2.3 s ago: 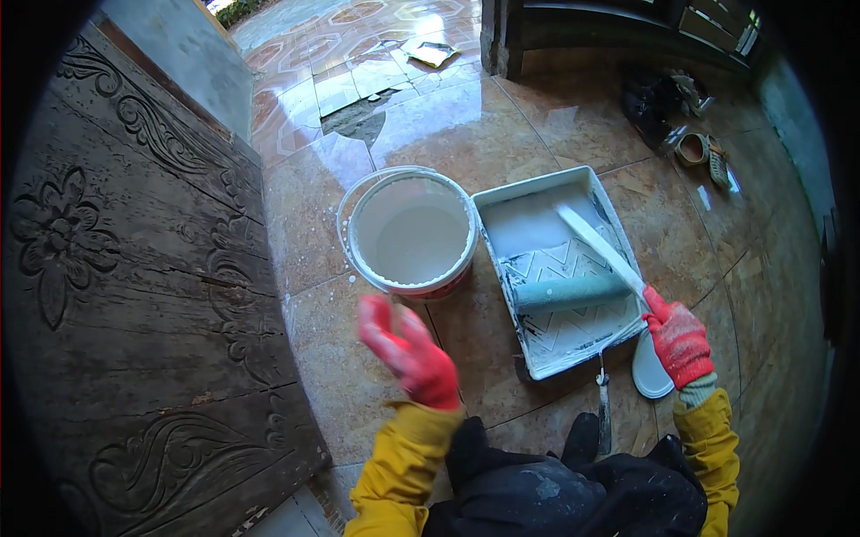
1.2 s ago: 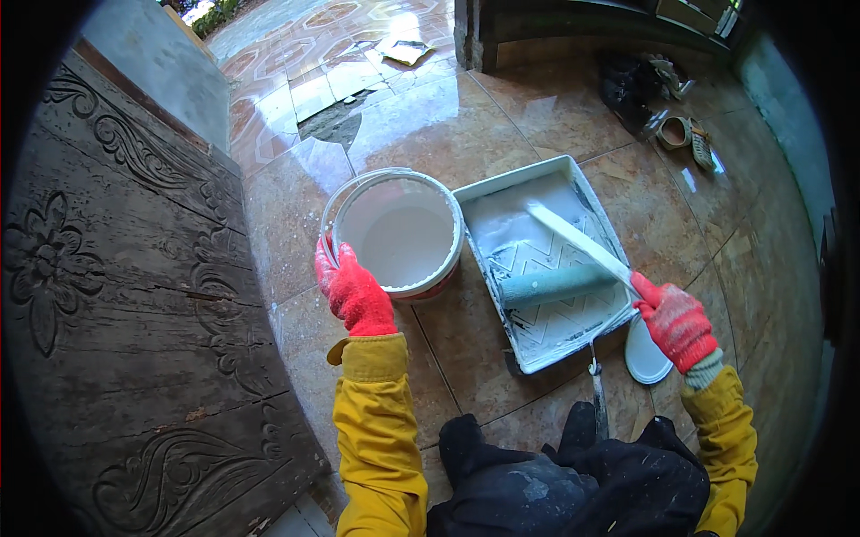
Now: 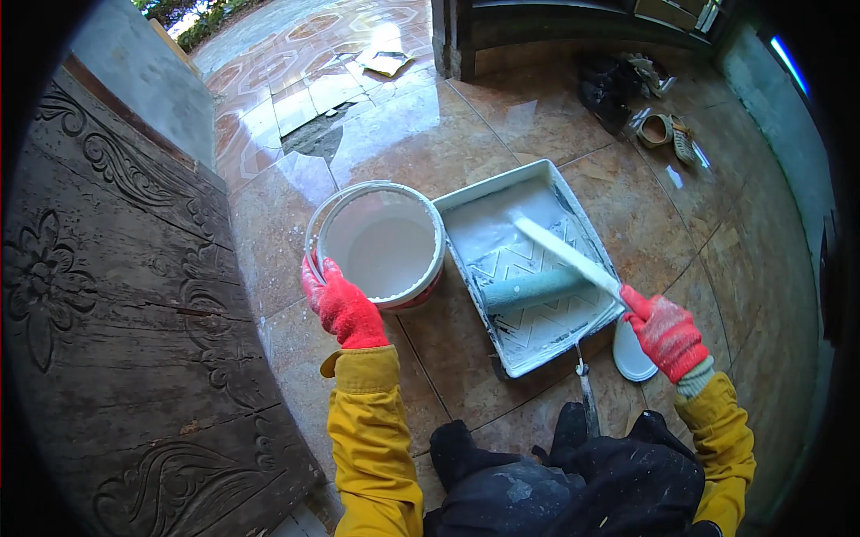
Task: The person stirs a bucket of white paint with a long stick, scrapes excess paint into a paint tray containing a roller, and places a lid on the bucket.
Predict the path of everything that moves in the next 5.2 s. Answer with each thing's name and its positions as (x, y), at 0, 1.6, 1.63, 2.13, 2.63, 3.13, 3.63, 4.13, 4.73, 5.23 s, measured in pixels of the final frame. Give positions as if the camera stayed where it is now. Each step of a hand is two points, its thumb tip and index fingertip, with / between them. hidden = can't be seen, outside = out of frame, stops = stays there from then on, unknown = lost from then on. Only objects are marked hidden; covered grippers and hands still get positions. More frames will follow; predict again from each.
white paint bucket with red label: (380, 247) (407, 243) (408, 242) (413, 244) (412, 253) (429, 259) (397, 248) (396, 244) stops
long paint-covered stirring stick: (570, 256) (605, 270) (606, 268) (609, 270) (534, 267) (497, 257) (488, 273) (572, 243) (565, 240) (561, 259)
left hand: (327, 260)/(316, 250) (358, 253)/(328, 222) (360, 251)/(330, 220) (364, 256)/(337, 221) (367, 264)/(338, 232) (387, 274)/(357, 240) (348, 262)/(322, 241) (352, 262)/(322, 242) (352, 271)/(320, 256) (348, 269)/(314, 255)
right hand: (632, 321)/(624, 291) (663, 343)/(668, 308) (662, 342)/(667, 308) (690, 355)/(687, 344) (641, 316)/(647, 283) (585, 272)/(562, 247) (582, 319)/(566, 282) (667, 344)/(653, 312) (636, 296)/(620, 272) (615, 318)/(608, 289)

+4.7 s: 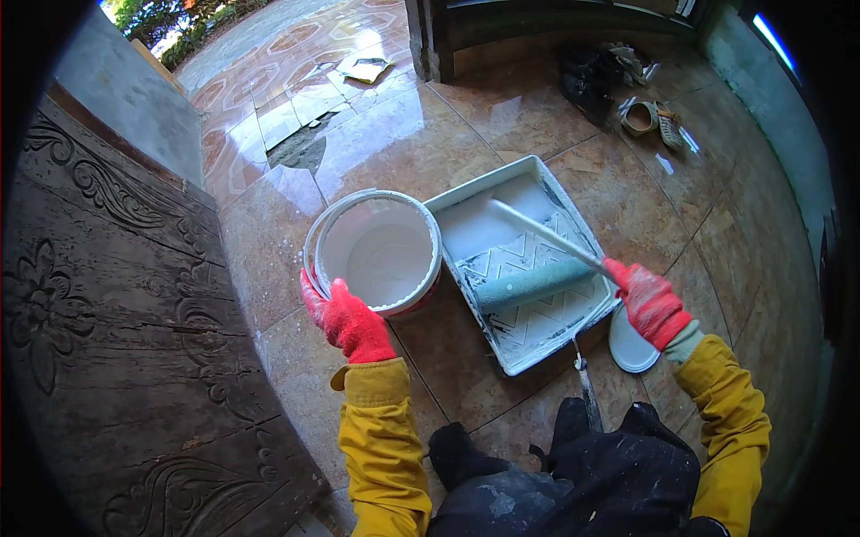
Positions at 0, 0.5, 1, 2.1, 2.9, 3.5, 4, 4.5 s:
white paint bucket with red label: (378, 254) (376, 253) (358, 241) stops
long paint-covered stirring stick: (551, 236) (548, 256) (547, 262) (562, 242) (547, 232) (553, 248) (564, 239) (550, 242)
left hand: (338, 282)/(307, 269) (335, 280)/(301, 268) (315, 265)/(282, 254) (318, 263)/(283, 250) (377, 294)/(356, 299) (504, 322)/(466, 302) (498, 326)/(471, 303) (483, 323)/(460, 300)
right hand: (628, 287)/(609, 265) (607, 311)/(598, 283) (617, 316)/(605, 293) (630, 258)/(625, 263) (617, 264)/(602, 244) (634, 281)/(620, 262) (623, 281)/(617, 255) (604, 289)/(601, 265)

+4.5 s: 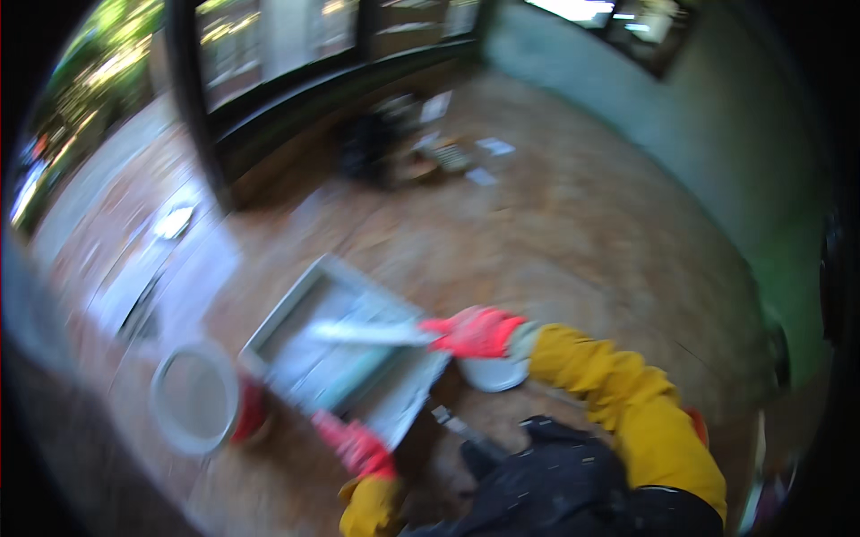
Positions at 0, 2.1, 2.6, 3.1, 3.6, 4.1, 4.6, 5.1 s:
white paint bucket with red label: (206, 399) (206, 399) (206, 399) (206, 399) (206, 399) (206, 399) (225, 387) (245, 383)
long paint-covered stirring stick: (374, 333) (383, 344) (357, 370) (381, 348) (393, 324) (405, 322) (400, 325) (428, 331)
left hand: (359, 421)/(329, 410) (252, 504)/(173, 477) (369, 407)/(335, 395) (373, 404)/(344, 391) (377, 402)/(345, 390) (283, 435)/(245, 437) (187, 408)/(173, 400) (206, 403)/(178, 389)
right hand: (438, 348)/(430, 328) (436, 368)/(428, 342) (420, 392)/(407, 362) (445, 363)/(432, 342) (458, 344)/(448, 321) (474, 337)/(475, 322) (490, 340)/(473, 323) (510, 352)/(500, 332)

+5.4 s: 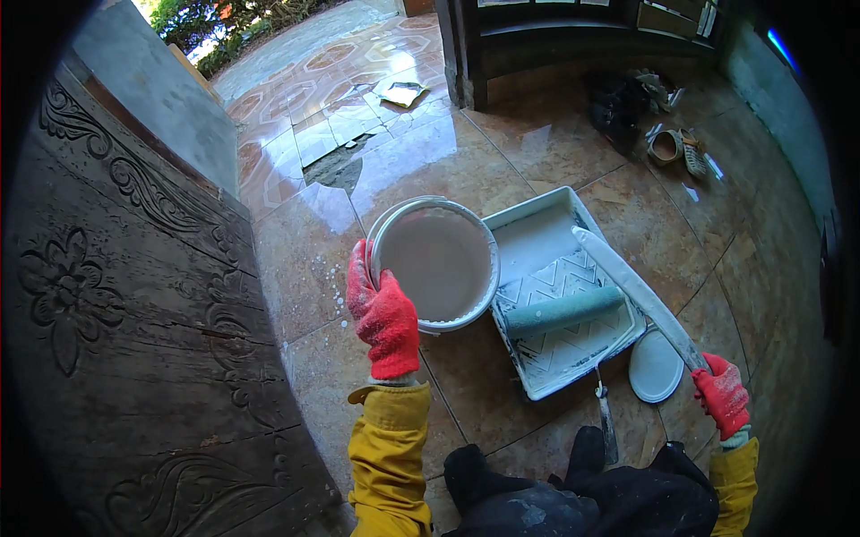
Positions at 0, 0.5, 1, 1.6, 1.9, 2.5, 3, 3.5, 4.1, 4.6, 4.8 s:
white paint bucket with red label: (434, 266) (443, 271) (443, 274) (446, 273) (443, 275) (440, 276) (447, 282) (450, 283) (426, 263) (414, 268) (414, 268)
long paint-covered stirring stick: (642, 295) (629, 298) (575, 297) (492, 289) (501, 278) (485, 277) (487, 255) (527, 301) (516, 288) (508, 276) (511, 271)
left hand: (385, 268)/(361, 243) (400, 279)/(372, 254) (403, 283)/(373, 259) (407, 283)/(376, 262) (402, 287)/(373, 266) (400, 292)/(372, 267) (413, 298)/(383, 275) (420, 299)/(392, 275) (380, 271)/(355, 256) (372, 286)/(348, 276) unknown
right hand: (695, 373)/(693, 363) (681, 367)/(685, 350) (674, 361)/(670, 349) (564, 302)/(540, 279) (573, 274)/(566, 253) (546, 276)/(547, 253) (567, 267)/(563, 244) (579, 292)/(551, 274) (608, 312)/(592, 297) (624, 316)/(607, 301) (633, 319)/(616, 302)

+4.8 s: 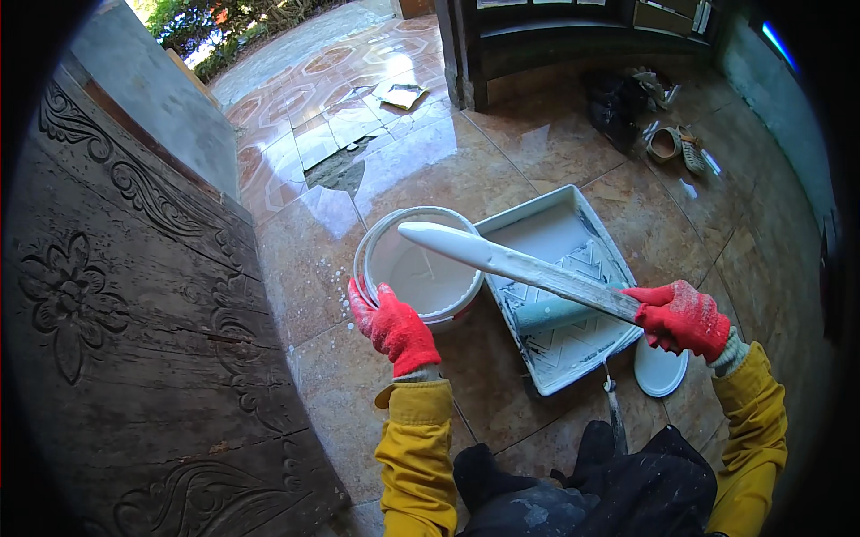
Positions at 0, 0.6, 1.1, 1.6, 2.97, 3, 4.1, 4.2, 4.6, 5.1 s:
long paint-covered stirring stick: (521, 267) (634, 236) (610, 256) (610, 273) (620, 304) stops
teal paint roller: (564, 309) (564, 309) (564, 309) (564, 309) (581, 332) (582, 332) (527, 261) (546, 279) (580, 335) (585, 337)
right hand: (640, 313)/(623, 297) (705, 313)/(688, 295) (673, 301)/(655, 279) (657, 319)/(646, 289) (669, 419)/(649, 404) (669, 420)/(648, 406) (609, 360)/(588, 342) (632, 381)/(612, 364) (647, 426)/(626, 407) (639, 417)/(624, 400)

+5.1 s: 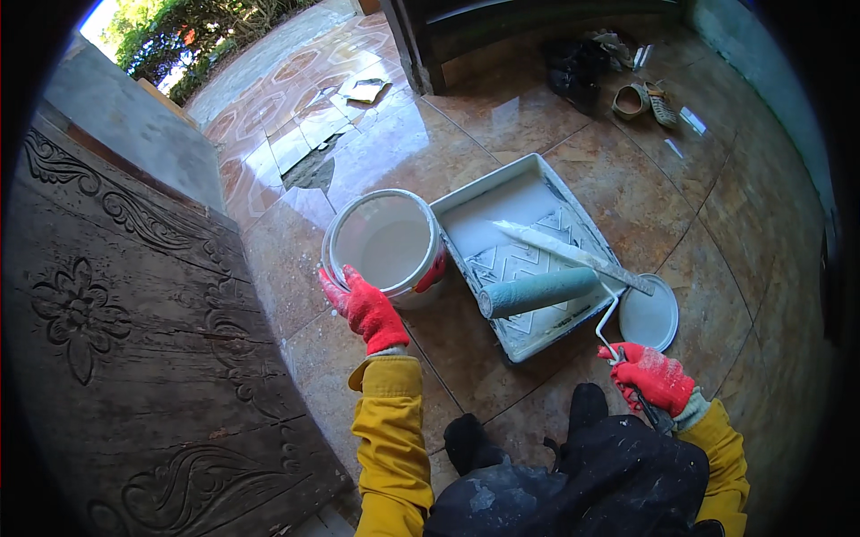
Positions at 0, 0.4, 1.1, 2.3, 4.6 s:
white paint bucket with red label: (386, 247) (388, 244) (382, 249) (385, 255) (402, 257)
teal paint roller: (537, 291) (557, 281) (542, 277) (542, 277) hidden
round white bucket lid: (648, 314) (648, 314) (645, 318) (373, 239) (381, 245)
left hand: (348, 268)/(326, 267) (347, 268)/(324, 266) (339, 274)/(316, 275) (331, 269)/(332, 266) (405, 290)/(383, 272)
right hand: (621, 373)/(603, 357) (615, 362)/(606, 349) (664, 328)/(675, 334) (407, 280)/(385, 279) (374, 244)/(374, 254)

